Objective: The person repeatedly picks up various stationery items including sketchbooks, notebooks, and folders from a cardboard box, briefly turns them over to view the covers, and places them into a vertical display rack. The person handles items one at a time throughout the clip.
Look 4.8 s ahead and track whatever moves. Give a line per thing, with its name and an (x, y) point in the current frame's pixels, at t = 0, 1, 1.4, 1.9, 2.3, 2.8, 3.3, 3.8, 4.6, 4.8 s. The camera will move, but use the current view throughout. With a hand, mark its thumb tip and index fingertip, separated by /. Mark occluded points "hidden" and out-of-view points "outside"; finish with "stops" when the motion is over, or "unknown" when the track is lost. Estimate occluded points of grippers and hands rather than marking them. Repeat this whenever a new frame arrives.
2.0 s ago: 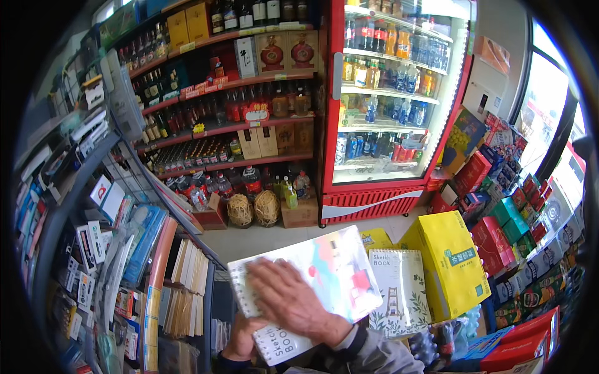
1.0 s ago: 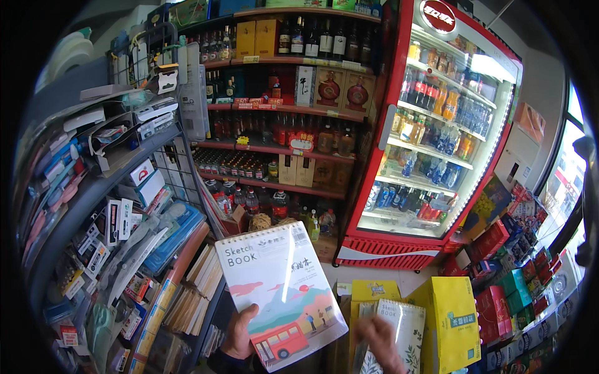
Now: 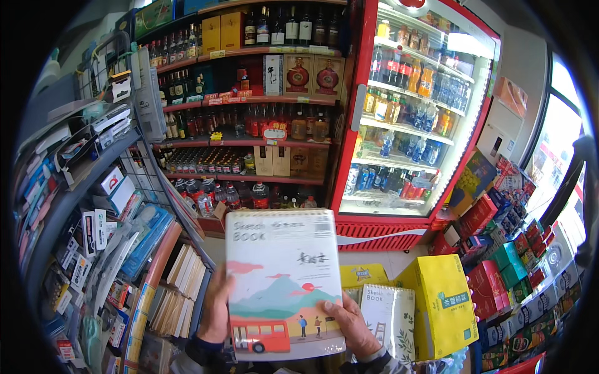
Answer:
sketchbook with red bus cover: (284, 283) (292, 270) (272, 276) (266, 270) (267, 264) (266, 257) (260, 255) (256, 256) (254, 268) (254, 270)
left hand: (233, 276)/(237, 259) (232, 294)/(252, 284) (230, 310)/(241, 293) (235, 310)/(244, 292) (244, 302)/(259, 290) (230, 297)/(242, 280) (206, 279)/(228, 269) (199, 284)/(222, 272) (205, 303)/(222, 286) (206, 307)/(220, 288)
right hand: (325, 303)/(318, 291) (344, 273)/(329, 272) (405, 252)/(380, 248) (372, 267)/(359, 262) (301, 315)/(300, 294) (333, 299)/(321, 295) (327, 315)/(318, 307) (324, 326)/(317, 317) (324, 329)/(317, 320) (322, 333)/(315, 324)

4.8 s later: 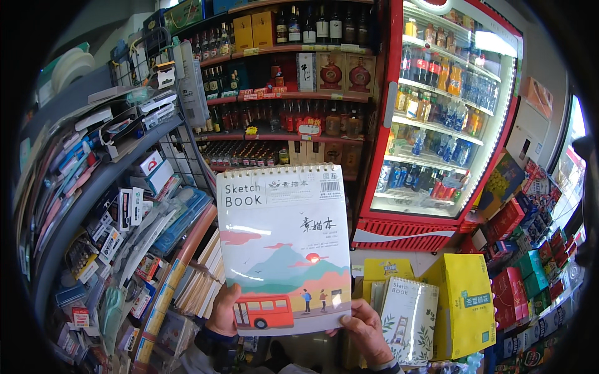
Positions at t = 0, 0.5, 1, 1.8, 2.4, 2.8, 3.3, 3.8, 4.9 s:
sketchbook with red bus cover: (285, 251) (282, 261) (269, 266) (265, 266) (266, 265) (270, 264) (271, 266) (264, 269) (268, 271)
left hand: (234, 284)/(249, 268) (229, 296)/(244, 277) (216, 304)/(232, 284) unknown
right hand: (344, 317)/(339, 308) (338, 331)/(334, 323) (328, 341)/(324, 333) stops

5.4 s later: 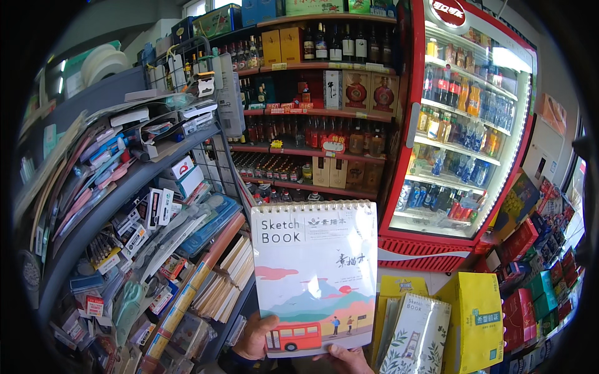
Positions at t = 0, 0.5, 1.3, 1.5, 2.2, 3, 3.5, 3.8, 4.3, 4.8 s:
sketchbook with red bus cover: (316, 279) (304, 287) (314, 302) (322, 318) (295, 326) (268, 307) (259, 305) (254, 306) (250, 307) (250, 308)
left hand: (273, 317)/(284, 300) (254, 287)/(270, 284) (270, 305)/(286, 301) (283, 320)/(299, 317) (267, 329)/(277, 326) (247, 323)/(251, 321) (249, 346)/(253, 346) stops
right hand: (331, 345)/(327, 329) (363, 340)/(347, 330) (353, 347)/(352, 328) (353, 349)/(354, 334) (314, 343)/(315, 337) (283, 320)/(283, 317) (266, 314)/(266, 311) (265, 316)/(267, 317) (255, 317)/(262, 319) (254, 316)/(262, 318)

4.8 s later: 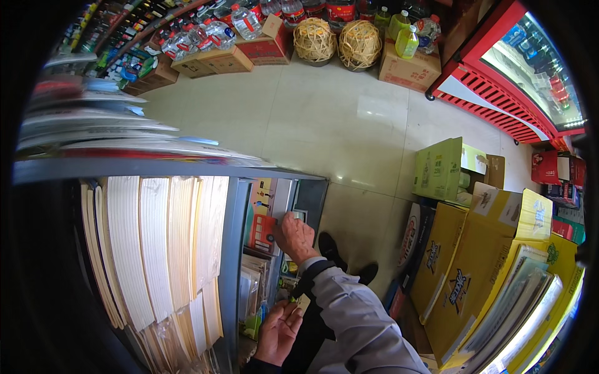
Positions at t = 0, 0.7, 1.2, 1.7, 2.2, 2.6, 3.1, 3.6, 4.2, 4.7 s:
white sketchbook with leaf and ladder cover: (529, 325) (529, 325) (529, 325) (515, 323) (512, 330) (515, 338) (527, 365) hidden hidden hidden
left hand: (279, 308)/(286, 302) (286, 313)/(292, 307) (381, 334)/(391, 326) (469, 348)/(465, 343) (470, 346)/(466, 336) (484, 355)/(485, 340) outside/(510, 353) unknown
right hand: (272, 225)/(287, 221) (276, 230)/(288, 230) (422, 345)/(427, 335) (497, 348)/(506, 344) (478, 364)/(491, 358) (489, 368)/(496, 359) outside/(503, 371) outside/(489, 365) outside unknown

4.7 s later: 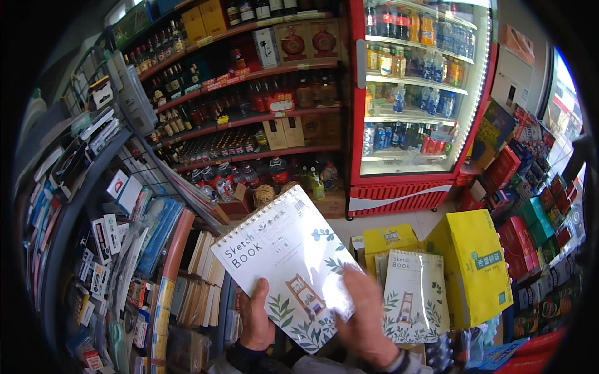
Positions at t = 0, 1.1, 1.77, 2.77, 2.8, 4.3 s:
white sketchbook with leaf and ladder cover: (290, 267) (309, 266) (303, 303) (258, 295) (257, 295) (246, 296)
left hand: (260, 280)/(266, 264) (268, 276)/(278, 267) (280, 318)/(283, 307) (248, 352)/(255, 349) (248, 353)/(255, 350) (242, 357)/(248, 354)
right hand: (334, 309)/(335, 279) (356, 337)/(352, 317) (341, 332)/(340, 318) (276, 305)/(274, 300) (274, 305)/(272, 299) (249, 307)/(257, 303)

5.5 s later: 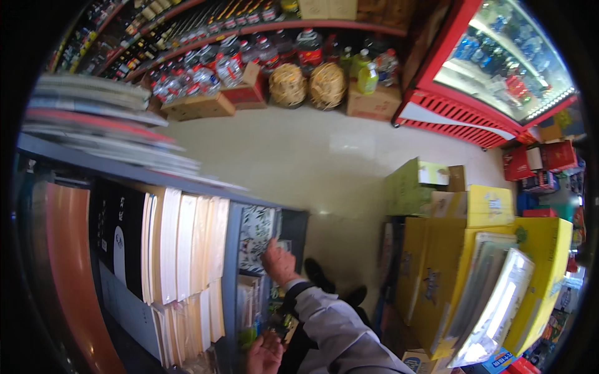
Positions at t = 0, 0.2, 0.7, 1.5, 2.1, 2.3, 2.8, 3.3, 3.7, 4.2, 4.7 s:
white sketchbook with leaf and ladder cover: (256, 237) (252, 256) stops
white sketchbook with leaf and ladder cover: (496, 309) (496, 309) (496, 309) (495, 309) (480, 312) (467, 323) (441, 324) (393, 354) (388, 349) (381, 331) (364, 323)
left hand: (257, 339)/(266, 333) (260, 330)/(268, 328) (379, 326)/(386, 321) (464, 347)/(462, 337) (460, 370)/(460, 325) outside/(439, 339) outside outside outside outside (331, 354)/(336, 329)
right hand: (263, 256)/(272, 245) (262, 278)/(265, 265) (444, 331)/(458, 319) (498, 346)/(495, 333) (508, 339)/(522, 319) (479, 362)/(506, 350) outside/(447, 363) outside/(432, 373) outside/(429, 373) outside/(423, 363) (411, 367)/(412, 351)

